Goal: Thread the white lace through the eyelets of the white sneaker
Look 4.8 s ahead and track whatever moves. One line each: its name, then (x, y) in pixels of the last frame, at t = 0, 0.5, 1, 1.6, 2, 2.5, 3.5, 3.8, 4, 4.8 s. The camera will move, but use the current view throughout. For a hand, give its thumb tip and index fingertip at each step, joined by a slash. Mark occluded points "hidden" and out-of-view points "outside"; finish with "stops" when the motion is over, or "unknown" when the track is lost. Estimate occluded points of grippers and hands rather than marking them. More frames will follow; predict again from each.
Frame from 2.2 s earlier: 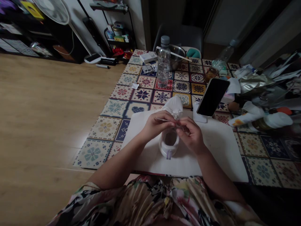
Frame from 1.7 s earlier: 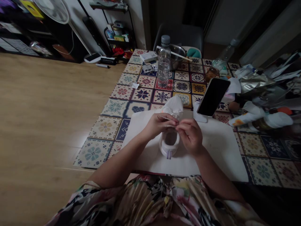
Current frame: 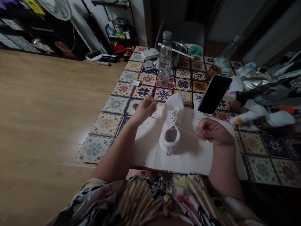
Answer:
left hand: (160, 101)/(154, 103) (170, 125)/(169, 122) (169, 127)/(165, 128) (172, 128)/(171, 130) (178, 127)/(176, 120) (180, 126)/(175, 122) (180, 124)/(175, 122) (179, 123)/(175, 122) (179, 121)/(173, 121) (177, 119)/(170, 113)
right hand: (203, 132)/(202, 132) (181, 126)/(183, 133) (187, 122)/(187, 127) (185, 123)/(183, 124) (178, 122)/(179, 120) (178, 123)/(178, 123) (174, 127)/(178, 127) (178, 124)/(177, 126) (180, 128)/(181, 130) (179, 137)/(181, 140)

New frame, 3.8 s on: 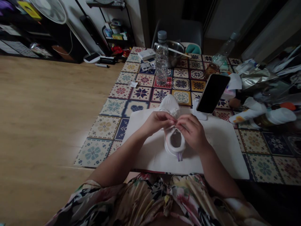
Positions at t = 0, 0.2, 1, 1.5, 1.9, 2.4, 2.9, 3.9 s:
white shoelace: (175, 127) (175, 128) (174, 126) (174, 130) (179, 132) (177, 132) (176, 132) (179, 128)
left hand: (177, 124)/(173, 123) (176, 122)/(172, 122) (175, 120)/(168, 114) (173, 133)/(173, 129) (174, 134)/(175, 131) (175, 135)/(174, 132) (176, 133)/(174, 133) (179, 132)/(179, 125)
right hand: (176, 125)/(175, 127) (178, 129)/(179, 131) (177, 139)/(180, 141) (175, 134)/(177, 138) (184, 128)/(183, 132) (180, 132)/(179, 132) (177, 134)/(184, 135) (177, 130)/(177, 132)

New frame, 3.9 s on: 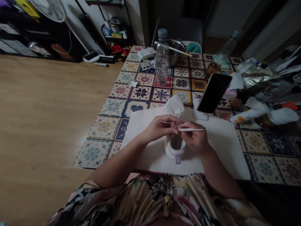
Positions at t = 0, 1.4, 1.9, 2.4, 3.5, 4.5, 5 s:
right hand: (178, 131)/(178, 133) outside unknown

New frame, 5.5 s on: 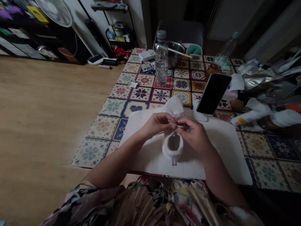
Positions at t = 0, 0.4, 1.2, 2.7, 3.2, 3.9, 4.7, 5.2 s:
white shoelace: (177, 126) (176, 127) (174, 126) (175, 135) (173, 134) (177, 128) (176, 124) (179, 128)
left hand: (178, 129)/(174, 125) (178, 128)/(174, 125) (176, 121)/(168, 116) (172, 137)/(173, 134) (173, 137)/(174, 134) (171, 128)/(166, 132) (177, 128)/(179, 120) (180, 134)/(174, 132)
right hand: (176, 128)/(175, 126) (174, 130)/(176, 129) (172, 143)/(178, 146) (179, 136)/(176, 136) (178, 135)/(177, 135) (191, 127)/(193, 134) (178, 127)/(177, 128) (184, 122)/(186, 124)

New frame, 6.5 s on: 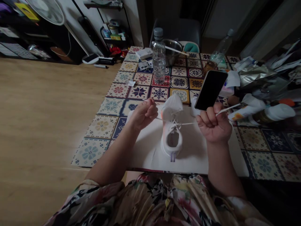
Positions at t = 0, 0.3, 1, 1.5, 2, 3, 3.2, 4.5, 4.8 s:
white shoelace: (175, 124) (176, 128) (175, 129) (173, 127) (169, 125) (169, 123) (168, 123) (167, 128) (167, 127)
white sneaker: (172, 127) (172, 127) (172, 127) (172, 127) (167, 131) (164, 130) stops
left hand: (155, 97)/(153, 104) (161, 116)/(157, 117) (163, 131)/(163, 130) (165, 131)/(163, 131) (168, 130)/(166, 127) (173, 129)/(166, 123) (172, 128)/(166, 121) (166, 119)/(167, 115) (165, 118)/(165, 113)
right hand: (222, 111)/(217, 117) (192, 120)/(194, 122) (185, 135)/(187, 137) (181, 123)/(180, 125) (172, 123)/(171, 120) (171, 124)/(174, 119) (171, 129)/(171, 119) (169, 137)/(168, 141) (168, 139)/(168, 144)

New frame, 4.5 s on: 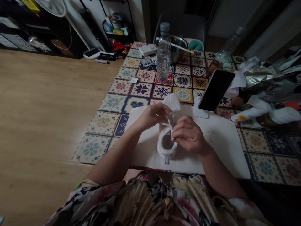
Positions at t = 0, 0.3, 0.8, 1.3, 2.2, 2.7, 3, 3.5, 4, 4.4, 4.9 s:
white shoelace: (170, 127) (170, 126) (171, 130) (174, 132) (173, 131) (170, 130) (172, 125) (177, 122) (178, 125) (174, 120) (178, 121)
left hand: (169, 118)/(170, 114) (167, 116)/(168, 111) (170, 124)/(167, 124) (167, 133)/(171, 131) (170, 135)/(168, 133) (154, 119)/(150, 123) (126, 96)/(147, 102) (181, 128)/(180, 121) (182, 131)/(175, 127) (180, 125)/(174, 123) (178, 121)/(173, 121)
right hand: (172, 136)/(171, 141) (171, 139)/(171, 143) (172, 132)/(176, 135) (178, 128)/(180, 133) (173, 133)/(173, 134) (188, 132)/(186, 138) (209, 116)/(202, 122) (178, 127)/(175, 127) (185, 120)/(186, 123) (179, 125)/(177, 125) (180, 125)/(178, 125)

